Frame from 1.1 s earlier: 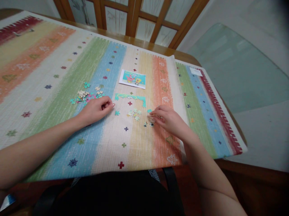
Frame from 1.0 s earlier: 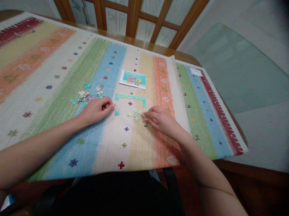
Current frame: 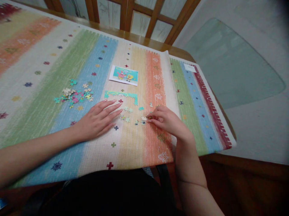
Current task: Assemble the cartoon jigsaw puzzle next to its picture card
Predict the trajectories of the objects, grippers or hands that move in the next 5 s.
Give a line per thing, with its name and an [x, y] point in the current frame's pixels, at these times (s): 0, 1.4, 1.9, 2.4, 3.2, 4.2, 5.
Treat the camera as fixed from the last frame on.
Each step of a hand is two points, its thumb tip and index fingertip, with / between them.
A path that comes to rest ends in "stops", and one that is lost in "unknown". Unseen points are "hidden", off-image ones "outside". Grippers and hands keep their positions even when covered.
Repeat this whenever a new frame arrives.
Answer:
teal jigsaw piece: hidden [112, 111] [107, 112] [107, 112] [107, 112] [107, 110] [107, 105]
left hand: [114, 124]/[124, 112] [109, 114]/[107, 118] [105, 98]/[102, 103] [105, 99]/[102, 104] [105, 99]/[102, 97] stops
right hand: [149, 119]/[147, 118] [107, 108]/[112, 112] [115, 103]/[112, 103] [113, 106]/[113, 107] [109, 110]/[109, 103] [107, 114]/[108, 109] [109, 106]/[110, 108]

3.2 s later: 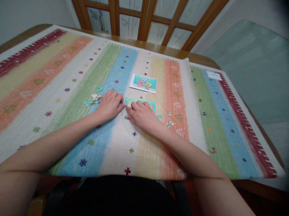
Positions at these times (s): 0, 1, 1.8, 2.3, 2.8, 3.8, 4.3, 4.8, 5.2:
teal jigsaw piece: [126, 118] [125, 115] [126, 111] stops
right hand: [128, 115]/[128, 109] [125, 119]/[127, 115] [128, 112]/[128, 114] [127, 117]/[125, 115] [146, 97]/[143, 98] [161, 118]/[161, 118] [159, 118]/[157, 115] [158, 117]/[157, 116] [156, 115]/[155, 114]

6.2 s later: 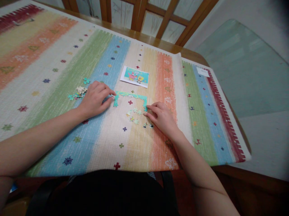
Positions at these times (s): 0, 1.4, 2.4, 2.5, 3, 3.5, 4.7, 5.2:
left hand: [112, 98]/[113, 96] [112, 97]/[113, 96] [116, 103]/[121, 93] [117, 103]/[122, 94] [120, 104]/[125, 94] [120, 102]/[125, 93] [129, 126]/[138, 118] [130, 127]/[140, 120]
right hand: [146, 113]/[144, 109] [145, 113]/[145, 113] [146, 109]/[146, 99] [146, 109]/[147, 100] [149, 108]/[148, 99] [148, 106]/[148, 98] [163, 119]/[159, 116] [163, 119]/[162, 117]

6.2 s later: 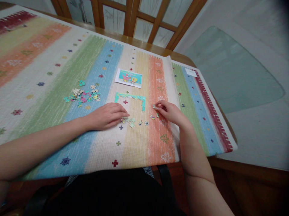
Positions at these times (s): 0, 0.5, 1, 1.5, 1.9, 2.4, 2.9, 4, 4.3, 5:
pale green jigsaw piece: hidden [123, 114] [123, 114] [123, 115] [120, 113] [114, 111] [116, 110] stops
pale patterned jigsaw piece: hidden hidden hidden hidden hidden hidden hidden hidden [151, 112] [164, 105]
left hand: [122, 120]/[130, 117] [119, 112]/[126, 111] [119, 112]/[126, 111] [122, 118]/[125, 113] [124, 119]/[125, 114] [114, 111]/[114, 110] [113, 109]/[113, 110] [115, 109]/[113, 107] stops
right hand: [156, 108]/[155, 108] [154, 109]/[155, 108] [153, 108]/[154, 109] [152, 109]/[150, 109] [151, 109]/[149, 110] [151, 109]/[150, 110] [152, 109]/[150, 110] [151, 109]/[149, 110] [151, 109]/[149, 110] [164, 105]/[162, 105]

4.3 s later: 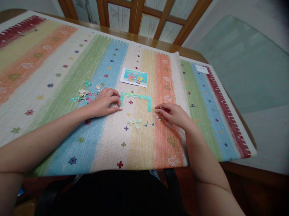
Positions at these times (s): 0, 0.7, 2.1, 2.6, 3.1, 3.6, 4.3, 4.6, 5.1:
pale patterned jigsaw piece: [158, 113] [171, 105] [146, 118] [145, 117] [145, 117] [143, 118] [146, 116] [146, 116] hidden
left hand: [121, 109]/[118, 106] [121, 108]/[118, 106] [118, 103]/[117, 102] stops
right hand: [158, 110]/[155, 110] [171, 105]/[169, 106] [148, 119]/[147, 120] [161, 110]/[158, 111] [165, 107]/[163, 108] [146, 120]/[142, 120] [152, 115]/[147, 115] [151, 116]/[147, 117] [137, 131]/[142, 125]

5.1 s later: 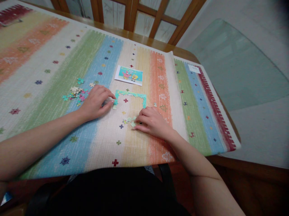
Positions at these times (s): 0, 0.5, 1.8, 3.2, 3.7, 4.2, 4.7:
pale green jigsaw piece: [134, 119] [135, 119] [143, 111] stops
right hand: [133, 128]/[137, 123] [136, 121]/[135, 119] [145, 111]/[147, 114] [145, 112]/[143, 111] [146, 113]/[147, 113] stops

